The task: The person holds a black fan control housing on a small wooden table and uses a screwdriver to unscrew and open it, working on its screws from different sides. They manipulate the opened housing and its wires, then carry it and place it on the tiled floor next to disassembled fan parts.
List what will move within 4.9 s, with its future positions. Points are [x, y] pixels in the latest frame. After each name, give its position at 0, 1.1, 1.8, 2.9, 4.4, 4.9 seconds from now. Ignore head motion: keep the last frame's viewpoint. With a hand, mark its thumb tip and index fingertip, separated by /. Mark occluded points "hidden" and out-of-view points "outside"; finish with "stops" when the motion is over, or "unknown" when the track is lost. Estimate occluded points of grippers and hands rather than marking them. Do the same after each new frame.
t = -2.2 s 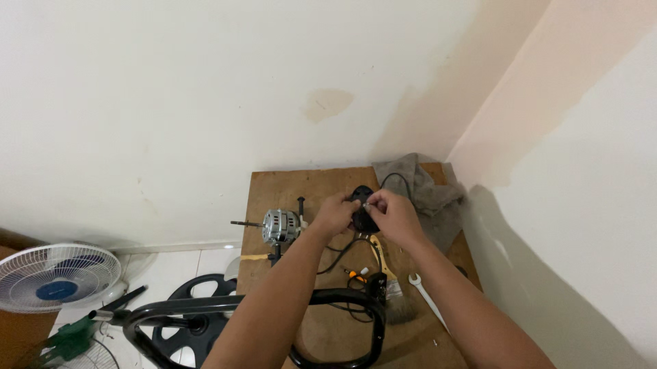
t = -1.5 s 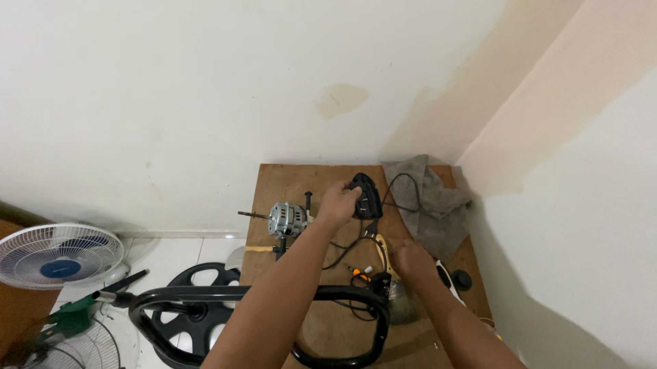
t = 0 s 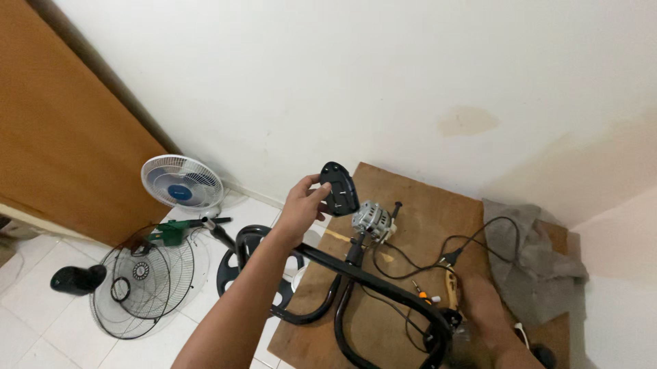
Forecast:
black plastic fan control housing cover: [339, 190] [374, 206] [390, 208] [366, 203] [375, 204] [380, 210]
left hand: [329, 184]/[328, 177] [369, 196]/[377, 189] [375, 205]/[376, 186] [357, 199]/[350, 184] [345, 190]/[344, 182] [313, 220]/[296, 226]
right hand: [459, 285]/[459, 280] [377, 200]/[379, 192] [494, 278]/[496, 278] [457, 258]/[463, 257] [387, 216]/[378, 214] [394, 210]/[382, 207]

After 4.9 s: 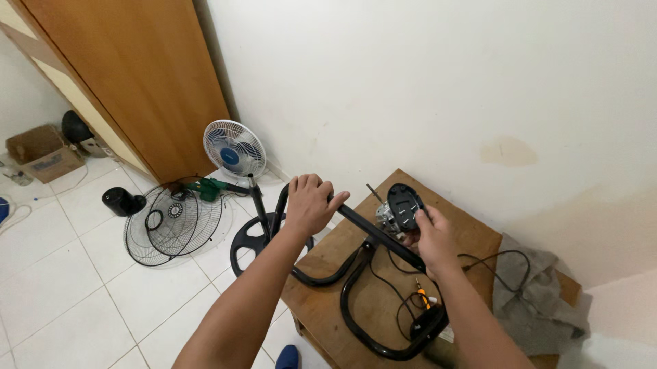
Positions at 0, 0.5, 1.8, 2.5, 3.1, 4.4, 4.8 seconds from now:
black plastic fan control housing cover: [406, 207] [426, 207] [210, 234] [140, 193] [129, 189] [110, 226] [109, 223]
left hand: [346, 196]/[328, 198] [349, 206]/[331, 207] [98, 281]/[119, 279] [16, 273]/[45, 274] outside/[24, 234] [56, 261]/[66, 266] [53, 275]/[61, 281]
right hand: [418, 210]/[408, 206] [441, 211]/[431, 208] [230, 241]/[224, 241] [155, 203]/[153, 201] [143, 200]/[149, 198] [122, 235]/[128, 235] [130, 240]/[141, 239]

